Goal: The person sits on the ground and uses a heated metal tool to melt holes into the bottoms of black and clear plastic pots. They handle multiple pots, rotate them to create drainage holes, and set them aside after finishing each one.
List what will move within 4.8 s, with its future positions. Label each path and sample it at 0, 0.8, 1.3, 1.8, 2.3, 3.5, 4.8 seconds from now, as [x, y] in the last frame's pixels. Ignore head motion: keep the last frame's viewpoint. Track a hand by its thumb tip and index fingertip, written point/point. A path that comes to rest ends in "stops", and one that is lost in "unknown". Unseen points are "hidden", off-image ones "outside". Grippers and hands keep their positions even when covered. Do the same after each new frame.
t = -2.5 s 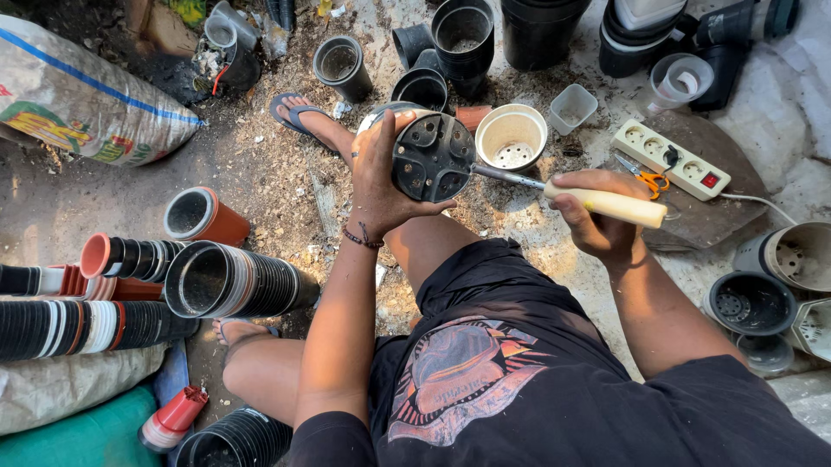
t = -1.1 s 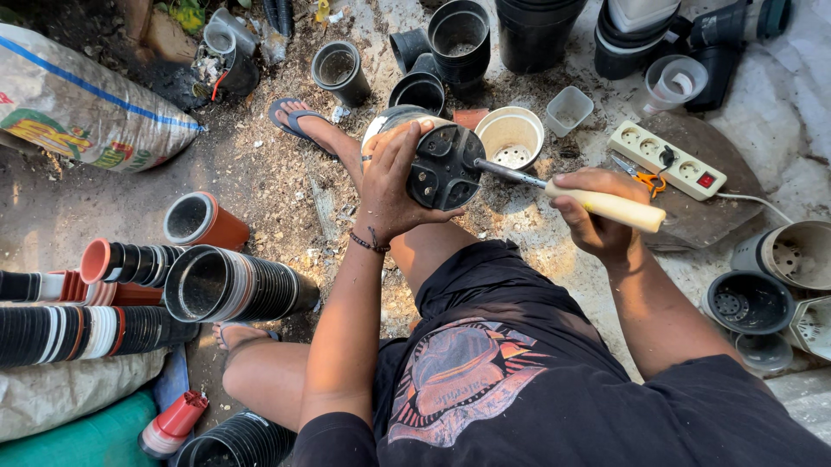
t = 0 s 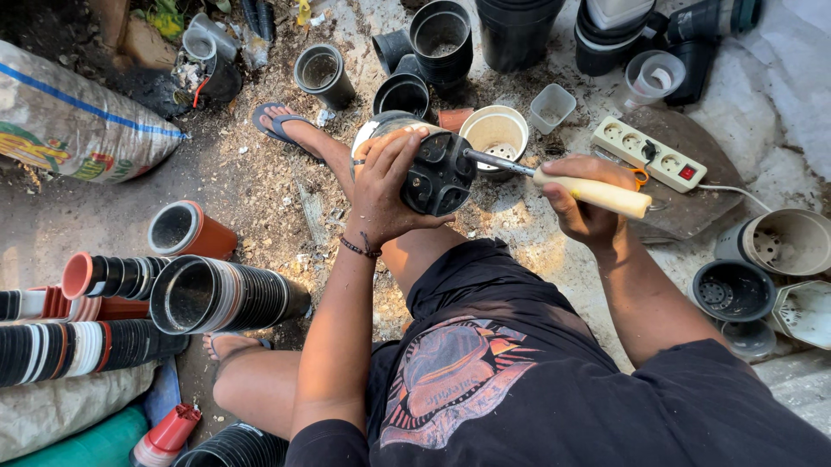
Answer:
soldering iron with cream handle: [564, 184] [681, 165] [622, 205] [561, 187] hidden hidden hidden
black plastic pot with pale band: [421, 163] [328, 190] [291, 237] [262, 304] [221, 259] [253, 263] outside
left hand: [451, 218]/[421, 131] [277, 204]/[241, 172] [220, 263]/[227, 232] [212, 353]/[229, 305] [182, 319]/[215, 269] [223, 338]/[211, 320] outside
right hand: [547, 185]/[549, 169] [688, 150]/[677, 157] [636, 177]/[614, 182] [565, 158]/[571, 173] [274, 293]/[261, 285] [243, 281]/[223, 278] [205, 450]/[200, 438]

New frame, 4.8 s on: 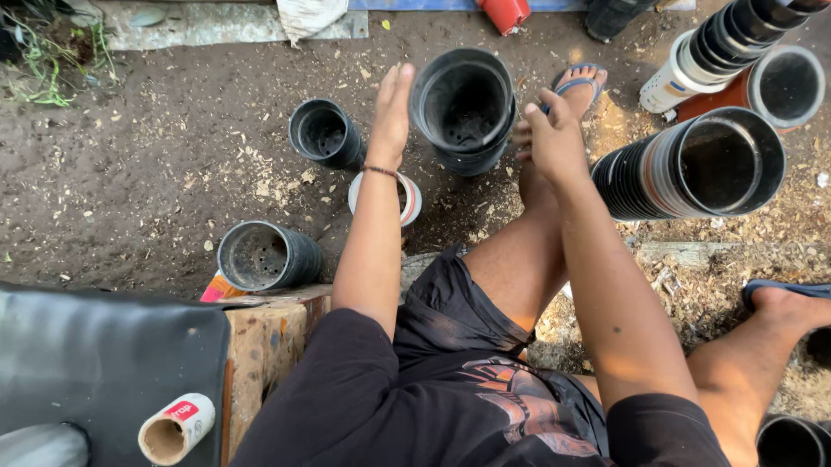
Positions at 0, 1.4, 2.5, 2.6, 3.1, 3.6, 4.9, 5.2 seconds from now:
black plastic pot with pale band: hidden hidden [765, 183] [785, 178] outside [773, 295] [726, 319] [715, 317]
short stack of nested black pots: [727, 162] [727, 162] [767, 177] [789, 169] outside hidden hidden hidden
left hand: [406, 67]/[397, 60] [429, 89]/[427, 82] [696, 209]/[725, 124] [692, 218]/[728, 130] [738, 278]/[820, 185] [760, 339]/outside [739, 359]/[785, 316] [733, 354]/[781, 314]
right hand: [527, 103]/[539, 84] [484, 124]/[505, 115] [728, 201]/[735, 204] [747, 202]/[753, 209] outside [798, 314]/[791, 308] [747, 318]/[735, 310] [729, 315]/[716, 301]

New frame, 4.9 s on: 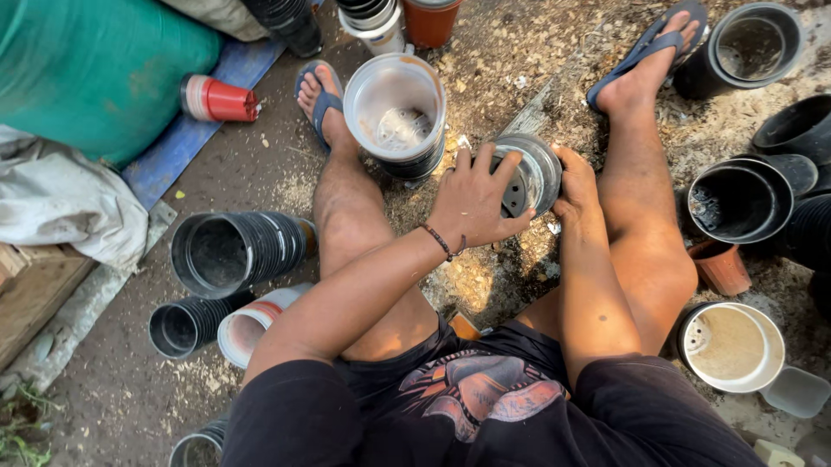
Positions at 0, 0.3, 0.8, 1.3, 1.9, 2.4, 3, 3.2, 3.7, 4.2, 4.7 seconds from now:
black plastic pot with pale band: [519, 179] [515, 184] [522, 186] [520, 171] [480, 165] [478, 163] [485, 152] [494, 147] [503, 152] [552, 123] [537, 136]
short stack of nested black pots: hidden hidden hidden hidden [566, 93] [538, 93] [529, 103] [524, 174] stops
left hand: [525, 217]/[513, 158] [520, 217]/[510, 159] [506, 236]/[529, 173] [513, 218]/[506, 148] [472, 201]/[460, 131] [477, 202]/[473, 134] [475, 202]/[475, 133] [476, 201]/[475, 124] [504, 185]/[484, 98] [462, 128]/[449, 78] [485, 143]/[463, 90]
right hand: [555, 147]/[543, 149] [547, 155]/[530, 154] [564, 145]/[542, 149] [572, 142]/[553, 142] [597, 105]/[576, 97] [575, 118]/[559, 120] [567, 142]/[558, 139] [574, 131]/[565, 137] [566, 119]/[535, 121] [596, 132]/[571, 130] [589, 147]/[564, 154]

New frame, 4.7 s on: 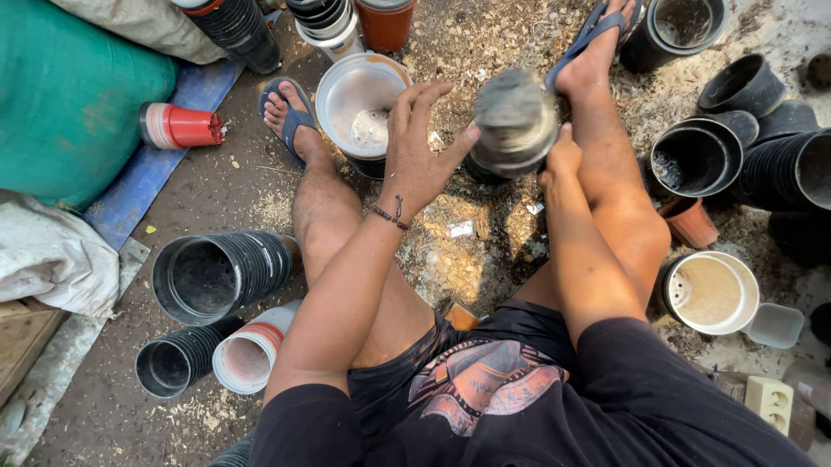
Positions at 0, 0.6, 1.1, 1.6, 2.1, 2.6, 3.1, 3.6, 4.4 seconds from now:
black plastic pot with pale band: [514, 122] [482, 126] [453, 148] [425, 147] [422, 163] [441, 164] [432, 158] [432, 154] [444, 173]
left hand: [477, 132]/[446, 84] [462, 116]/[428, 63] [394, 110]/[414, 108] [353, 112]/[382, 98] [338, 111]/[381, 98] [354, 108]/[406, 107] [343, 108]/[391, 97] [351, 132]/[385, 95] [397, 165]/[414, 94]
right hand: [566, 125]/[543, 135] [545, 147]/[520, 139] [525, 162]/[523, 108] [501, 211]/[496, 197] [453, 266]/[446, 220] [494, 192]/[494, 116] [439, 262]/[402, 233] [459, 230]/[445, 211] [422, 211]/[409, 172]

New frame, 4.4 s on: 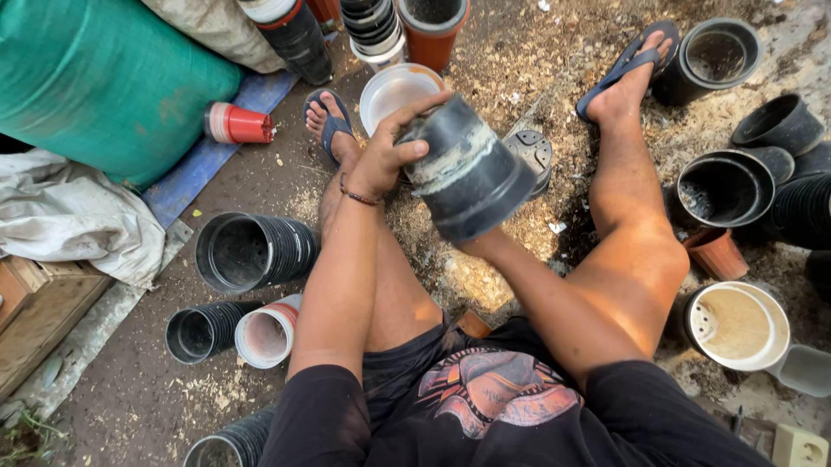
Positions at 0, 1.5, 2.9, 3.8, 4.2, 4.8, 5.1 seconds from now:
black plastic pot with pale band: [465, 166] [467, 134] [485, 139] [463, 125] [499, 149] [513, 169] [484, 131]
left hand: [424, 148]/[447, 94] [403, 127]/[408, 81] [457, 151]/[428, 89] [466, 138]/[414, 71] [439, 162]/[462, 95] [458, 120]/[483, 107] [431, 99]/[461, 92]
right hand: [441, 200]/[434, 165] [471, 206]/[453, 148] [434, 238]/[431, 185] [468, 165]/[521, 84] [480, 213]/[552, 102] [491, 247]/[576, 157] [593, 218]/[607, 216]

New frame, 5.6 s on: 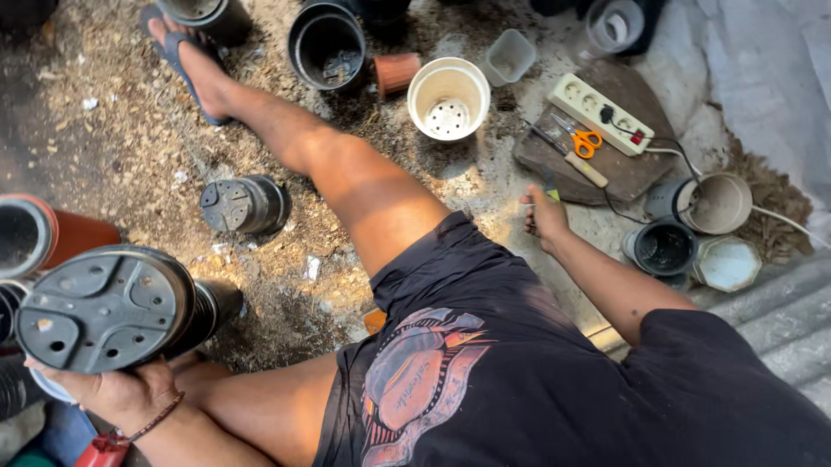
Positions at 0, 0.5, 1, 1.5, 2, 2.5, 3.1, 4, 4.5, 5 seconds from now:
soldering iron with cream handle: [571, 157] [567, 171] [507, 40] [437, 156] [415, 189] [414, 195] [413, 198] [428, 183] [415, 202] [423, 192]
black plastic pot with pale band: [106, 309] [146, 290] [206, 256] [192, 254] [189, 251] [189, 250] [201, 246] [219, 247] [215, 247] [211, 248]
left hand: [41, 367]/[51, 310] [82, 319]/[93, 285] [96, 288]/[117, 254] [90, 292]/[106, 257] [105, 290]/[112, 265] [114, 288]/[114, 268] [120, 279]/[120, 256] [114, 271]/[139, 250] [124, 269]/[137, 251] [121, 273]/[136, 255]
right hand: [533, 184]/[521, 197] [604, 166]/[576, 167] [570, 80]/[531, 82] [498, 167]/[459, 163] [461, 215]/[427, 190] [451, 220]/[424, 201] [448, 223]/[425, 201] [484, 198]/[449, 186] [456, 228]/[427, 204] [473, 216]/[442, 198]

